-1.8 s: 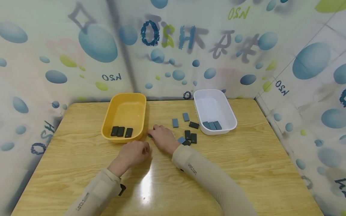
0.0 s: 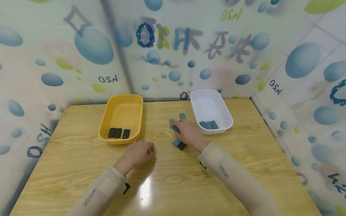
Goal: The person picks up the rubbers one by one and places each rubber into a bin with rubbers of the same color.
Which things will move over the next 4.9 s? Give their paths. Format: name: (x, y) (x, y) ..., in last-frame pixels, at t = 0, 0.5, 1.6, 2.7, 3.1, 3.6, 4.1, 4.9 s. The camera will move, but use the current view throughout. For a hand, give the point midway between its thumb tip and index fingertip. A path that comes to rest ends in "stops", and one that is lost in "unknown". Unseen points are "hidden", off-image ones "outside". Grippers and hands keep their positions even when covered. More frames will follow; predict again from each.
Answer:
blue rubber: (176, 128) (191, 120) (216, 116) hidden hidden hidden hidden (220, 123)
left hand: (150, 154) (154, 153) (155, 155) (154, 155) (155, 155) (159, 152) (164, 148) (170, 143)
right hand: (171, 129) (185, 120) (213, 117) (216, 121) (215, 120) (208, 118) (201, 122) (193, 139)

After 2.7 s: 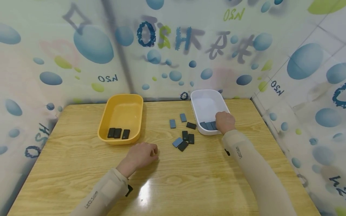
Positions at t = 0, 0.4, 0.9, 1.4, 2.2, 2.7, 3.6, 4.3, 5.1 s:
left hand: (154, 156) (155, 156) (159, 153) (164, 149) (171, 144) (175, 142) stops
right hand: (216, 122) (216, 121) (209, 119) (202, 123) (193, 140) (191, 145) (192, 147) (194, 149) (195, 149)

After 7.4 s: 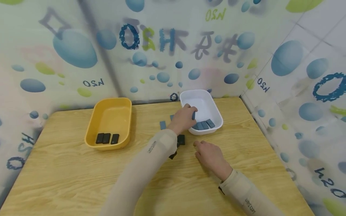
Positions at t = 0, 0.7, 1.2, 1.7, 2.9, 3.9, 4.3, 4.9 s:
left hand: (193, 116) (194, 115) (192, 117) (192, 118) (190, 114) (172, 130) (169, 138) (174, 147)
right hand: (193, 150) (195, 151) (194, 151) (194, 151) (190, 149) (184, 150) stops

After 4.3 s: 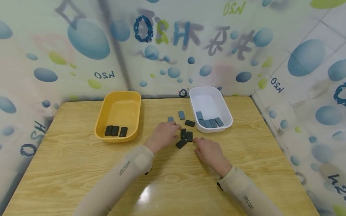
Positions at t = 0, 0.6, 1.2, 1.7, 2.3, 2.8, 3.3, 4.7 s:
black rubber: (181, 143) (182, 143) (183, 143) (184, 143) (180, 141) (177, 140) (171, 135) (123, 108)
left hand: (177, 134) (181, 143) (182, 144) (182, 144) (179, 143) (176, 142) (169, 136) (122, 110)

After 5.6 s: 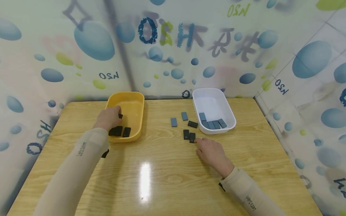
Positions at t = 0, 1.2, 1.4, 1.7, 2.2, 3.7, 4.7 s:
left hand: (117, 117) (116, 119) (117, 119) (117, 115) (127, 115) (178, 129) (186, 132)

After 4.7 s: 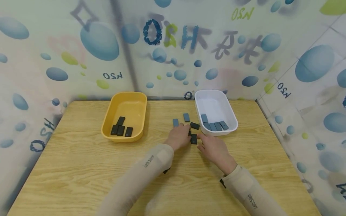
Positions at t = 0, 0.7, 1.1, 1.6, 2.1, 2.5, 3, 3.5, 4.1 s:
black rubber: (190, 133) (192, 132) (190, 132) (189, 131) (185, 132) (184, 132) (181, 133) (177, 132) (168, 129)
left hand: (187, 133) (190, 133) (187, 133) (185, 135) (184, 134) (183, 135) (179, 136) (176, 135) (168, 132)

